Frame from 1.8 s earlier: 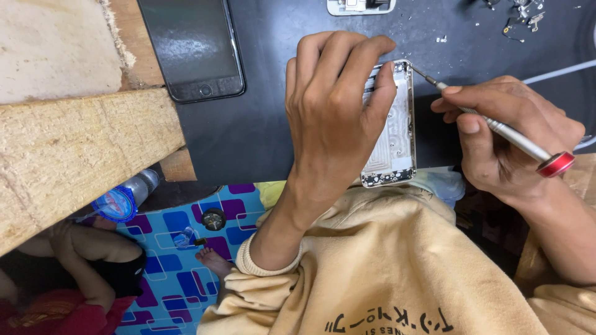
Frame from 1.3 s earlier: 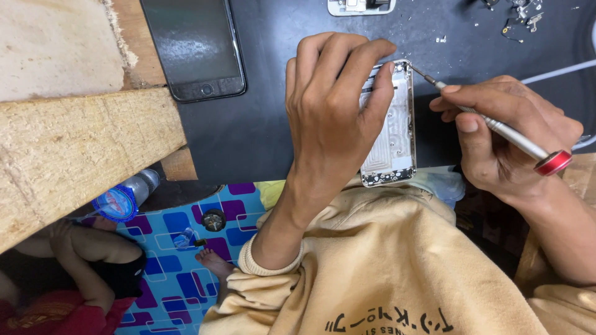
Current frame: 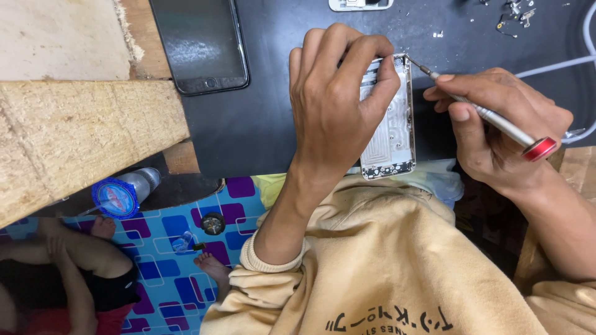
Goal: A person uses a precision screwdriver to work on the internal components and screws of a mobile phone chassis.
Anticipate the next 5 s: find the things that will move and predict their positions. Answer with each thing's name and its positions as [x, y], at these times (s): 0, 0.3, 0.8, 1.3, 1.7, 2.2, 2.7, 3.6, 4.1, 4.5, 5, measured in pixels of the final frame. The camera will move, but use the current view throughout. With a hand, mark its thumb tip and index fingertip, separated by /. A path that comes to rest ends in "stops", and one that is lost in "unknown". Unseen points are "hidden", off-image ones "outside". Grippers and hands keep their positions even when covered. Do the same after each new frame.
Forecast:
silver precision screwdriver with red cap: [481, 111] [481, 110] [483, 110] [483, 113] [487, 70] [455, 59] [459, 53] [432, 57] [431, 58] [433, 62] [510, 41]
left hand: [389, 57]/[389, 50] [384, 57]/[391, 48] [398, 69]/[402, 34] [397, 57]/[398, 53] [397, 59]/[399, 52] [395, 64]/[398, 51] [399, 68]/[404, 49] [380, 61]/[387, 40] [377, 60]/[386, 41] [389, 59]/[391, 39] [385, 56]/[395, 39]
right hand: [443, 97]/[445, 82] [444, 96]/[447, 84] [446, 95]/[449, 83] [446, 98]/[449, 86] [469, 68]/[448, 64] [424, 54]/[428, 48] [425, 55]/[431, 48] [412, 62]/[415, 48] [411, 60]/[412, 46] [412, 61]/[410, 48] [478, 41]/[506, 32]

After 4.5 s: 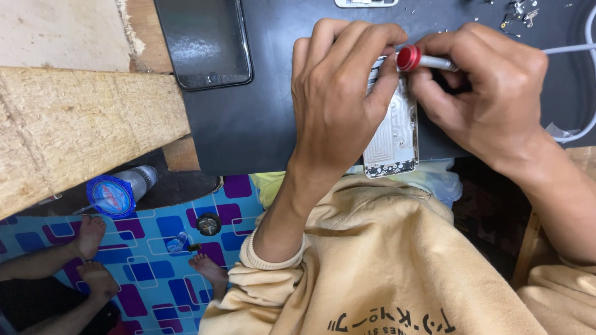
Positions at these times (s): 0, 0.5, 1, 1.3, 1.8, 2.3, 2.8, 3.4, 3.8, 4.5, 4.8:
silver precision screwdriver with red cap: [441, 63] [523, 41] [516, 54] [515, 57] [517, 57] [518, 58] [513, 55] [498, 86] [493, 89] [443, 40] [429, 49]
open silver phone chassis: [390, 115] [396, 114] [396, 115] [397, 114] [399, 114] [399, 115] [398, 114] [400, 113] [403, 114] [398, 113] [397, 116]
right hand: [420, 63]/[419, 50] [490, 41]/[519, 33] [473, 48]/[506, 45] [482, 53]/[513, 47] [483, 54]/[517, 48] [481, 51]/[509, 49] [485, 52]/[515, 47] [448, 69]/[481, 86] [434, 75]/[462, 98] [426, 60]/[426, 37] [427, 63]/[420, 44]

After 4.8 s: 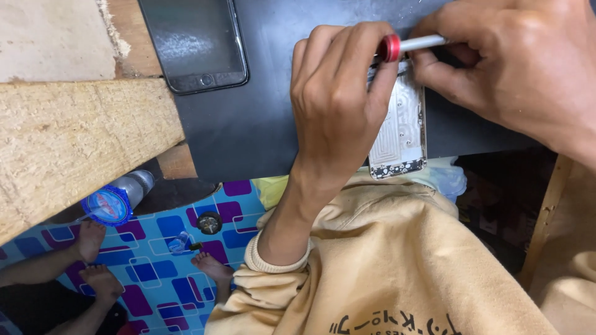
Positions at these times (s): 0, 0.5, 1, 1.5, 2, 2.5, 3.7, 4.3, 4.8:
silver precision screwdriver with red cap: [430, 41] [408, 62] [414, 61] [404, 65] [408, 54] [416, 55] [417, 57] [419, 51] [407, 66]
left hand: [393, 50]/[393, 34] [382, 69]/[389, 33] [390, 57]/[386, 36] [393, 61]/[389, 37] [385, 57]/[383, 35] [380, 56]/[385, 37] [382, 62]/[381, 40] [381, 59]/[383, 35] [389, 63]/[387, 38]
right hand: [427, 56]/[420, 36] [429, 48]/[452, 48] [436, 58]/[443, 55] [430, 44]/[443, 45] [433, 55]/[449, 49] [442, 61]/[438, 50] [445, 61]/[441, 52] [439, 57]/[432, 45] [441, 54]/[448, 54]

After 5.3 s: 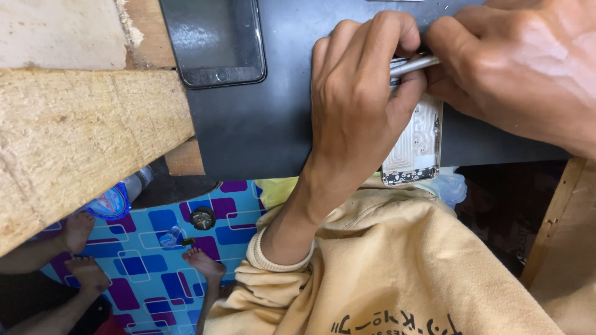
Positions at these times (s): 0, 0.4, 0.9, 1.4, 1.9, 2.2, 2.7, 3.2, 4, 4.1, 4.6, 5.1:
silver precision screwdriver with red cap: [421, 63] [419, 72] [418, 74] [433, 73] [456, 60] [443, 63] [421, 72] [434, 64] [449, 58] [446, 58] [422, 71] [494, 28]
left hand: [411, 62]/[417, 36] [417, 64]/[414, 41] [419, 72]/[417, 42] [413, 65]/[414, 41] [415, 66]/[416, 39] [409, 69]/[417, 41] [414, 69]/[421, 38] [418, 70]/[423, 42] [414, 70]/[422, 51] [413, 67]/[421, 51] [417, 71]/[428, 49] [424, 63]/[431, 47]
right hand: [447, 60]/[467, 54] [452, 61]/[465, 63] [443, 61]/[464, 61] [459, 66]/[461, 67] [472, 65]/[452, 43] [465, 68]/[443, 48] [456, 54]/[470, 58] [453, 65]/[468, 60] [453, 66]/[448, 54] [454, 69]/[446, 55] [450, 66]/[460, 51] [487, 40]/[478, 33]

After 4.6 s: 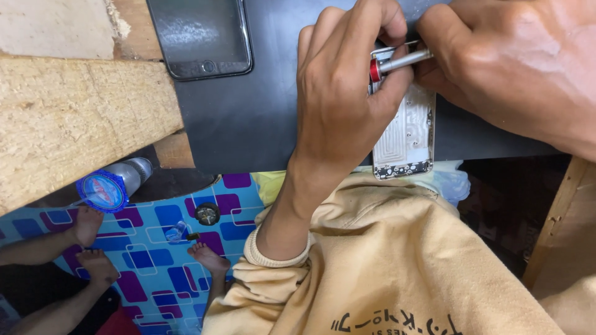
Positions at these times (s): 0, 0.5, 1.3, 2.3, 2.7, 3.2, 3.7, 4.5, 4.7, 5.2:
silver precision screwdriver with red cap: [413, 58] [488, 9] [515, 47] [453, 118] [444, 120] [452, 123] [453, 123] [458, 121] stops
open silver phone chassis: [403, 112] [402, 114] [412, 109] [416, 101] stops
left hand: [401, 56]/[404, 30] [407, 47]/[408, 27] [415, 39]/[424, 23] [424, 32]/[431, 17] [423, 40]/[432, 23] [418, 37]/[432, 21] [421, 44]/[434, 23] [429, 43]/[438, 22] [431, 42]/[437, 19] [423, 46]/[435, 22]
right hand: [442, 51]/[451, 35] [482, 23]/[472, 16] [532, 44]/[484, 32] [447, 108]/[440, 94] [450, 106]/[436, 84] [456, 108]/[438, 87] [450, 114]/[441, 93] [453, 119]/[444, 104] [459, 121]/[446, 95] [458, 133]/[459, 142]

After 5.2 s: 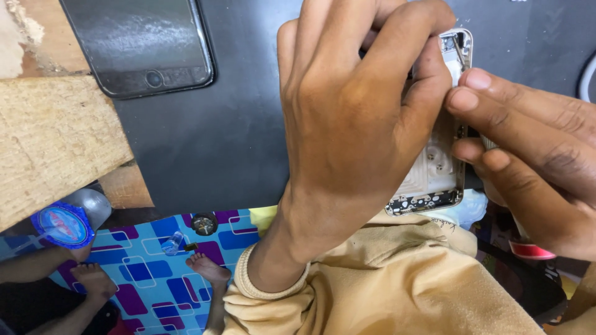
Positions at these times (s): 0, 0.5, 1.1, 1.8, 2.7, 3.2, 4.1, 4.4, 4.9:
silver precision screwdriver with red cap: [489, 143] [489, 142] [487, 140] [490, 135] [484, 140] [488, 139] [511, 138] [515, 139] [501, 133]
left hand: [438, 51]/[453, 21] [446, 51]/[457, 27] [446, 48]/[460, 27] [442, 49]/[459, 17] [447, 43]/[460, 27] [444, 53]/[465, 25] [425, 69]/[433, 46] [421, 78]/[427, 61] [441, 47]/[450, 28]
right hand: [483, 154]/[485, 167] [482, 141]/[472, 107] [488, 135]/[470, 107] [491, 131]/[476, 99] [489, 140]/[471, 109] [493, 135]/[471, 109] [517, 143]/[485, 92] [518, 143]/[487, 95] [502, 140]/[473, 93]

